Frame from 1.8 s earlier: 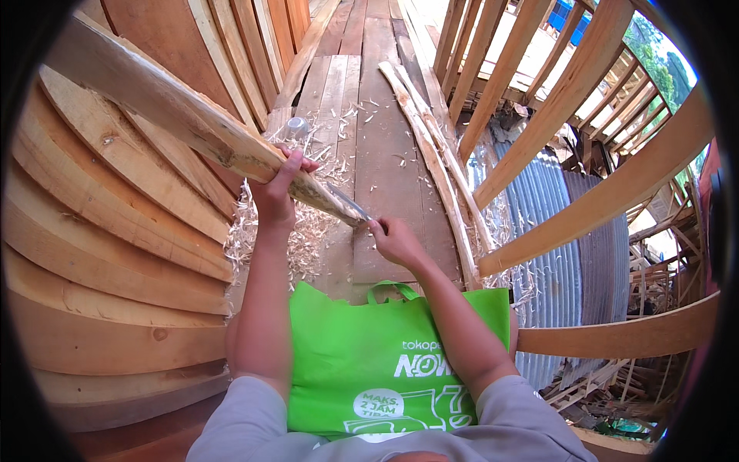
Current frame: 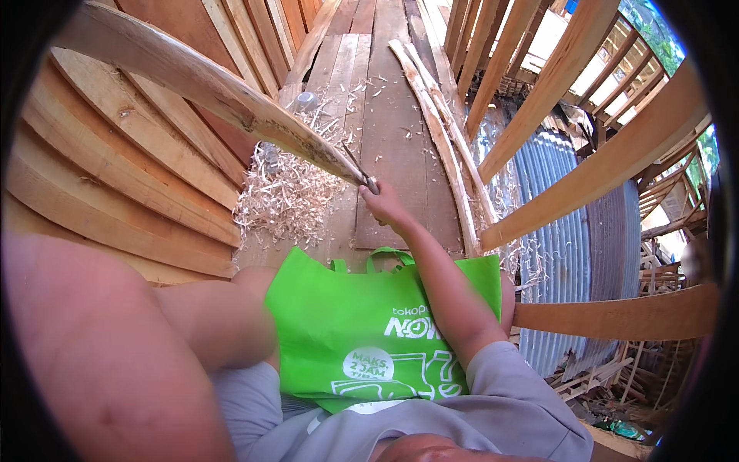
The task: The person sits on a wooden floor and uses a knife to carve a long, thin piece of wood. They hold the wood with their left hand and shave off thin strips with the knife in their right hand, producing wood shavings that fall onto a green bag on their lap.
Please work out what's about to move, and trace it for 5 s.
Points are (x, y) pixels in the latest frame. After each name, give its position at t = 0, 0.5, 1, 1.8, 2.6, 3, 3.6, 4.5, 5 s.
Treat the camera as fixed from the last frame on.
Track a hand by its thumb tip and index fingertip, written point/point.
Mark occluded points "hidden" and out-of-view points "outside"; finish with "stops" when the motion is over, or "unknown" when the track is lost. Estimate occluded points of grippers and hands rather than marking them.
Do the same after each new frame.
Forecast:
long carved wooden stave: (248, 113) (242, 111) (244, 113) (245, 139) (244, 150) (245, 156) (245, 154) (241, 150) (247, 153)
carving knife: (364, 176) (364, 175) (362, 173) (354, 174) (354, 177) (352, 184) (353, 185) (350, 184) (366, 187)
right hand: (362, 185)/(367, 193) (362, 187)/(368, 194) (364, 184)/(365, 195) (366, 184)/(365, 198) (370, 182)/(369, 203) stops

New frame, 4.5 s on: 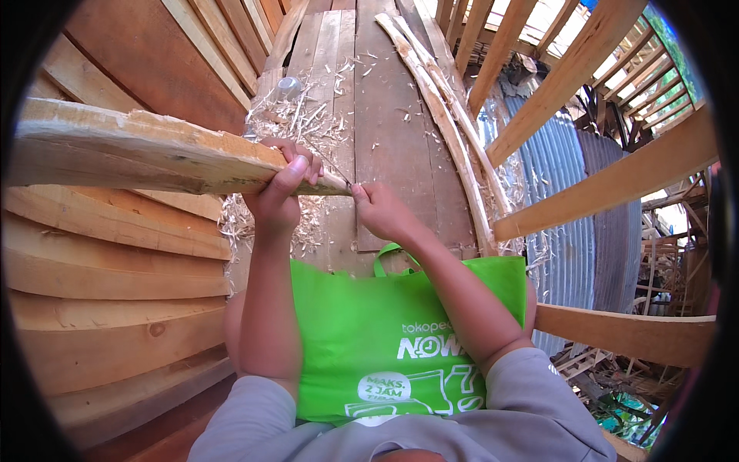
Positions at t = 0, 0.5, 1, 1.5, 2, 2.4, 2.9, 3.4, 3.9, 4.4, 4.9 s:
long carved wooden stave: (214, 161) (222, 162) (220, 160) (219, 147) (212, 145) (209, 146) (205, 150) (210, 147) (209, 161) (221, 160) (218, 158)
carving knife: (346, 182) (365, 183) (365, 186) (357, 185) (356, 188) (346, 175) (363, 175) (371, 180) (371, 189) (358, 183) (358, 184)
left hand: (296, 162)/(292, 158) (304, 168)/(298, 164) (310, 166)/(304, 161) (311, 156)/(302, 151) (300, 155)/(291, 150) (292, 156)/(284, 150) (292, 157)/(283, 153) (289, 154)/(284, 153) (280, 173)/(278, 168) (292, 178)/(289, 173) (301, 158)/(277, 123)
right hand: (360, 191)/(365, 208) (369, 191)/(371, 204) (371, 191)/(375, 204) (364, 193)/(368, 205) (364, 192)/(372, 205) (362, 189)/(370, 196) (374, 184)/(384, 190) (377, 191)/(375, 202) (377, 195)/(382, 212) (368, 195)/(372, 213) (369, 197)/(371, 212)

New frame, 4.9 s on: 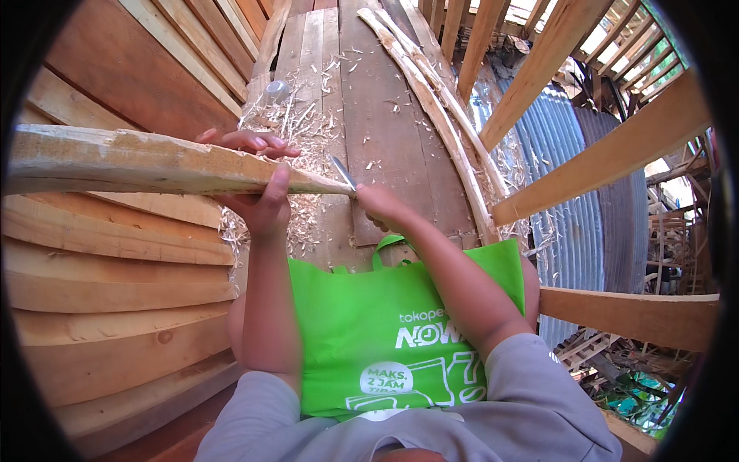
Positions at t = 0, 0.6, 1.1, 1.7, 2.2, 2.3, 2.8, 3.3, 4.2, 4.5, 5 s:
long carved wooden stave: (208, 170) (185, 188) (185, 185) (189, 182) (199, 179) (195, 176) (199, 177) (197, 167) (172, 168) (166, 166) (161, 172)
carving knife: (350, 180) (340, 185) (333, 185) (346, 184) (346, 185) (354, 187) (349, 186) (350, 186) (413, 202) (372, 209) (394, 183)
left hand: (279, 162)/(253, 131) (231, 166)/(220, 168) (240, 161)/(228, 165) (237, 158)/(227, 164) (246, 166)/(231, 165) (252, 167)/(237, 162) (247, 169)/(235, 166) (248, 158)/(236, 156) (221, 149)/(208, 152) (226, 148)/(213, 156) (222, 149)/(207, 162)
right hand: (363, 193)/(365, 207) (353, 197)/(352, 211) (353, 201)/(351, 214) (353, 197)/(350, 215) (353, 200)/(354, 219) (358, 199)/(359, 216) (354, 201)/(357, 217) (356, 196)/(363, 216) (404, 229)/(406, 226) (374, 231)/(377, 229) (393, 209)/(393, 188)

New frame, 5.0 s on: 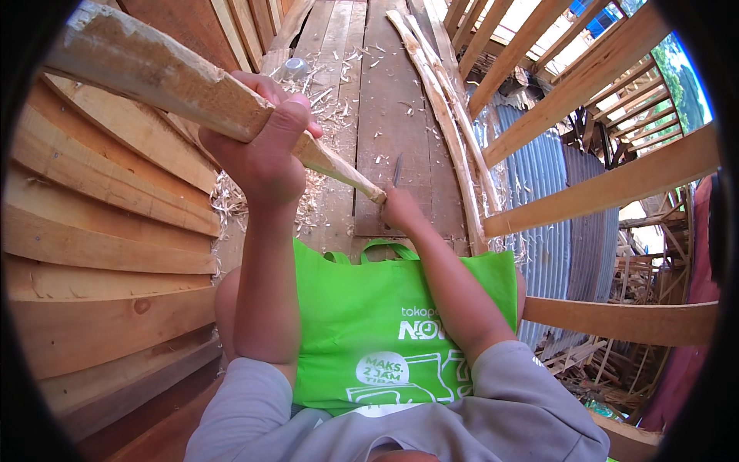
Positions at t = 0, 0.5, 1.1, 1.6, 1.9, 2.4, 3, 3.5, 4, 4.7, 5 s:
long carved wooden stave: (214, 97) (220, 107) (243, 71) (302, 48) (302, 48) (306, 53) (238, 61) (218, 45) (204, 47) (194, 106) (212, 138)
carving knife: (395, 180) (386, 187) (404, 188) (377, 192) (360, 194) (376, 180) (376, 204) (440, 170) (405, 156) (359, 166) (359, 173)
left hand: (298, 93)/(275, 103) (300, 101)/(278, 110) (343, 63)/(311, 73) (407, 78)/(378, 84) (405, 73)/(377, 79) (407, 73)/(377, 75) (330, 62)/(312, 73) (320, 99)/(297, 87) (320, 108)/(291, 110) (303, 133)/(280, 128) (313, 141)/(290, 139)
right hand: (391, 205)/(393, 186) (394, 209)/(396, 188) (396, 210)/(401, 211) (358, 216)/(360, 213) (363, 216)/(367, 212) (375, 187)/(382, 168) (392, 209)/(391, 210) (435, 184)/(438, 190) (404, 167)/(405, 185) (366, 180)/(363, 189) (363, 185)/(365, 194)

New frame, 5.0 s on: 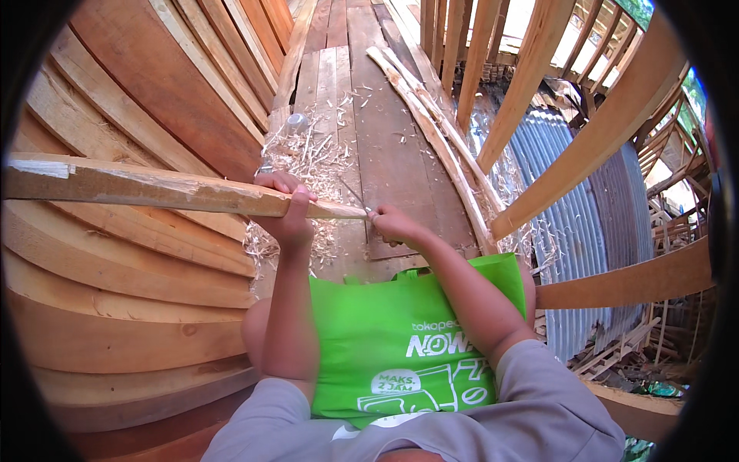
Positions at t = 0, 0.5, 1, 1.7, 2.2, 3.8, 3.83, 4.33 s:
long carved wooden stave: (225, 196) (219, 184) (226, 165) (243, 199) (240, 212) (245, 226) stops
left hand: (298, 187)/(280, 188) (299, 183)/(281, 184) (317, 173)/(302, 175) (290, 186)/(273, 184) (288, 194)/(272, 194) (286, 204)/(270, 204) stops

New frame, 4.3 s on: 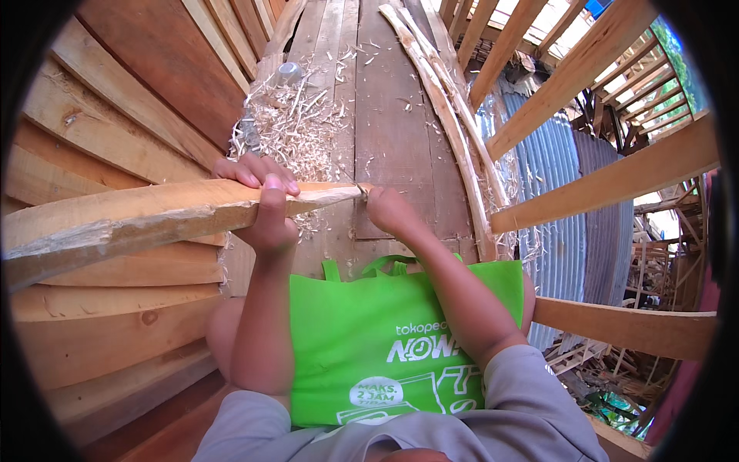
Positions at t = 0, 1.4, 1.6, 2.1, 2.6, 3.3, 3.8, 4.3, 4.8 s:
carving knife: (361, 189) (348, 190) (368, 189) (369, 188) (370, 163) (371, 180) (362, 179) (446, 163) (368, 174)
right hand: (377, 196)/(374, 202) (368, 192)/(370, 202) (383, 194)/(383, 209) (379, 187)/(383, 202) (383, 170)/(392, 190) (372, 187)/(389, 202) (371, 187)/(385, 207) (440, 154)/(425, 171) (379, 178)/(380, 194)

